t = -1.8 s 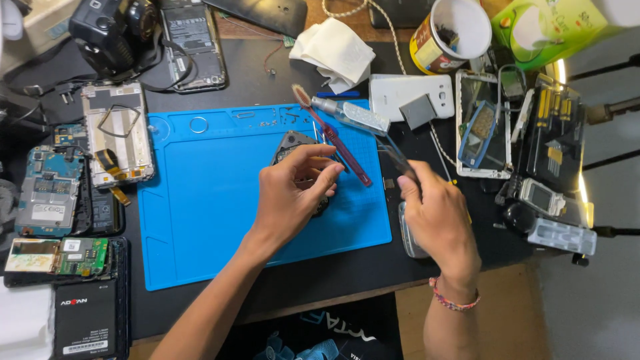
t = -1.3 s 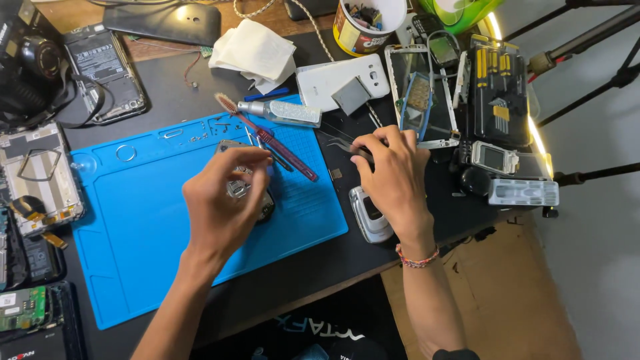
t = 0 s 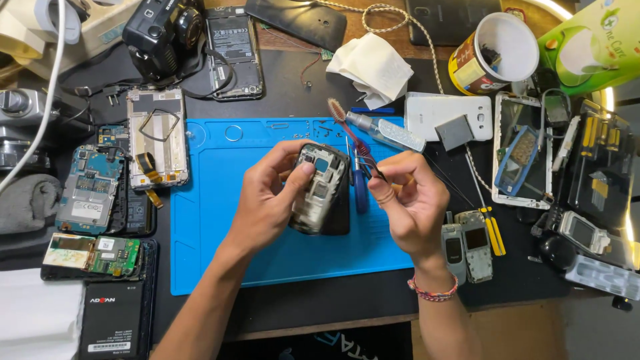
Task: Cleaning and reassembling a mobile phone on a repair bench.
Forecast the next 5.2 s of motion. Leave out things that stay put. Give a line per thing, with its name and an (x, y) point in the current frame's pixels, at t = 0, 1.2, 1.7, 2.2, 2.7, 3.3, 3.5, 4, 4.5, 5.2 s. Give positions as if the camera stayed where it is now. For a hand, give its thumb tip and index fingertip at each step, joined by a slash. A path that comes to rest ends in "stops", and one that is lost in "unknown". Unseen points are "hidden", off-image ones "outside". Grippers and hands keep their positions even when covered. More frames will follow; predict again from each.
opened phone with exposed circuit board: (318, 188) (305, 181) (293, 143) (272, 159) (273, 156) (272, 154) (271, 154) (272, 155) (275, 157) (281, 159)
curved-tip tweezers: (374, 170) (293, 132) (269, 114) (269, 131) (270, 146) (269, 143) (270, 141) (274, 142) stops
left hand: (313, 163)/(321, 144) (252, 166)/(292, 162) (268, 161)/(249, 135) (262, 146)/(224, 157) (262, 148)/(223, 156) (258, 149)/(222, 152) (253, 147)/(220, 154) (254, 150)/(218, 154) (255, 155)/(219, 157) (257, 158)/(223, 161)
right hand: (372, 176)/(380, 174) (280, 142)/(271, 121) (265, 113)/(263, 109) (260, 139)/(264, 132) (269, 150)/(270, 142) (267, 146)/(268, 138) (267, 147)/(268, 131) (268, 147)/(273, 130) (264, 151)/(271, 132) (264, 158)/(268, 138)

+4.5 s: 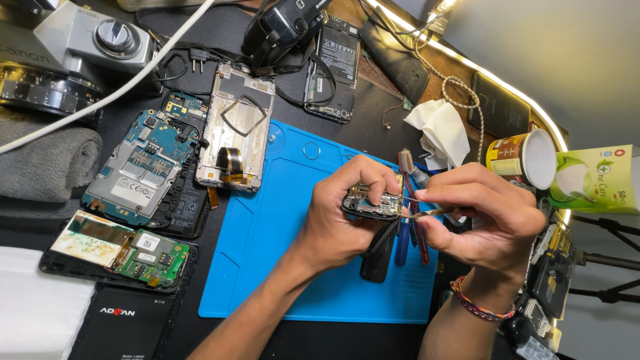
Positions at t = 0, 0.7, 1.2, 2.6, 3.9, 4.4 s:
left hand: (408, 215)/(373, 205) (404, 216)/(377, 211) (408, 217)/(376, 208) (382, 223)/(380, 204) (380, 204)/(377, 208) (376, 203)/(374, 207)

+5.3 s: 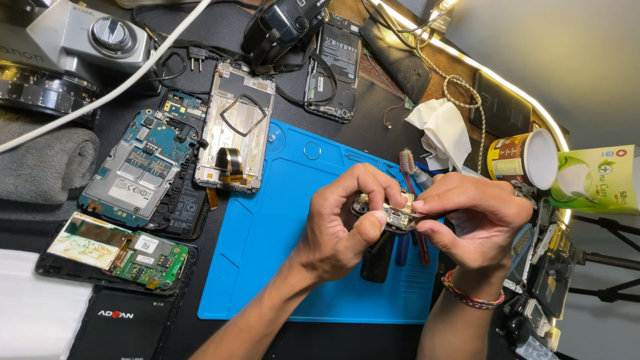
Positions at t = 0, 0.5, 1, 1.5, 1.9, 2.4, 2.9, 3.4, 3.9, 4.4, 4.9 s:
curved-tip tweezers: (433, 215) (432, 212) (430, 212) (431, 212) (435, 213) (433, 212) (432, 213) (437, 220) (434, 217) (450, 232) (452, 211)
left hand: (385, 212)/(379, 214) (380, 209)/(375, 214) (373, 212)/(369, 215) (378, 213)/(370, 216) (380, 215)/(373, 219) (375, 211)/(368, 215) (376, 215)/(370, 218) (380, 212)/(372, 215) (387, 210)/(383, 186) (419, 241)/(398, 193) (399, 241)/(368, 166)
right hand: (419, 224)/(422, 205) (421, 223)/(418, 202) (418, 223)/(418, 201) (419, 222)/(418, 202) (422, 221)/(419, 204) (419, 221)/(416, 201) (417, 221)/(413, 203) (452, 226)/(433, 203) (401, 221)/(404, 218) (420, 227)/(430, 236) (412, 242)/(453, 235)

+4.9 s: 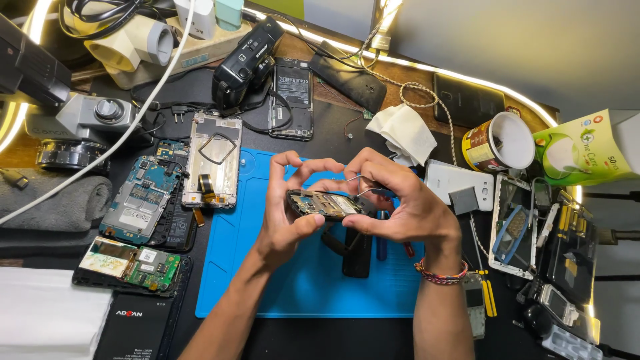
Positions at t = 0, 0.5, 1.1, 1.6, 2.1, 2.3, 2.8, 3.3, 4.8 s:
opened phone with exposed circuit board: (325, 204) (319, 191) (327, 198) (325, 191) (333, 193) (336, 194) (343, 202) (344, 202) (338, 201)
curved-tip tweezers: (370, 189) (361, 194) (358, 194) (364, 193) (379, 181) (391, 181) (396, 184) (395, 184) (401, 184)
left hand: (324, 218)/(301, 166) (324, 214)/(300, 174) (335, 220)/(320, 186) (337, 213)/(310, 177) (356, 214)/(313, 172) (355, 218)/(315, 175) (357, 228)/(319, 191) (358, 222)/(325, 195) (356, 222)/(321, 204)
right hand: (341, 220)/(376, 209) (342, 207)/(375, 206) (348, 207)/(363, 206) (349, 204)/(371, 207) (349, 211)/(386, 204) (351, 206)/(391, 201) (352, 215)/(395, 206) (352, 205)/(392, 205) (346, 207)/(394, 204)

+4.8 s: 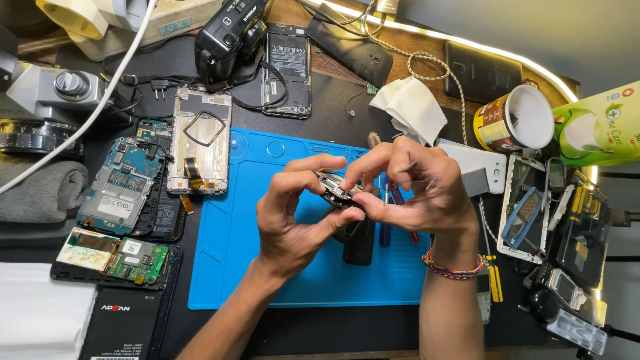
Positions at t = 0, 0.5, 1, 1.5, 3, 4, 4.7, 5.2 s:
opened phone with exposed circuit board: (339, 190) (344, 191) (326, 183) (325, 186) (314, 184) (313, 184) (307, 186) (304, 181)
curved-tip tweezers: (412, 170) (410, 163) (371, 189) (365, 190) (352, 193) stops
left hand: (359, 213)/(319, 193) (365, 216)/(324, 201) (340, 213)/(298, 192) (346, 218)/(297, 197) (315, 203)/(291, 197) (316, 202)/(293, 196) (312, 205)/(291, 197) (307, 198)/(284, 196)
right hand: (348, 196)/(404, 194) (370, 197)/(405, 189) (370, 195)/(364, 171) (354, 203)/(353, 181) (345, 201)/(346, 185) (347, 198)/(348, 185) (345, 196)/(347, 187) (342, 195)/(346, 182)

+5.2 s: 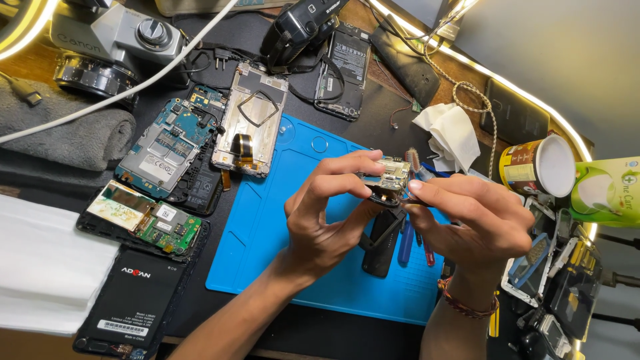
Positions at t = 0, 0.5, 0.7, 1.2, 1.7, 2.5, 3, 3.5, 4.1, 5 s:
opened phone with exposed circuit board: (387, 181) (390, 186) (390, 186) (390, 187) (390, 187) (403, 198) (404, 201) (403, 204) (405, 203) (411, 195)
curved-tip tweezers: (420, 201) (426, 204) (425, 204) (423, 206) (423, 207) (459, 219) (459, 227) (461, 234) (463, 237) (445, 214)
left hand: (383, 199)/(366, 192) (390, 204)/(371, 197) (392, 206)/(373, 196) (392, 207)/(370, 198) (392, 204)/(362, 199) (395, 208)/(379, 203) (398, 207)/(380, 204) (394, 202)/(384, 210) (401, 210)/(388, 209) (399, 206)/(388, 210)
right hand: (410, 203)/(415, 191) (415, 206)/(429, 191) (413, 206)/(421, 194) (414, 203)/(416, 199) (413, 201)/(416, 200) (425, 214)/(419, 200) (429, 205)/(421, 199) (430, 216)/(419, 207) (422, 209)/(420, 208) (429, 217)/(442, 203)

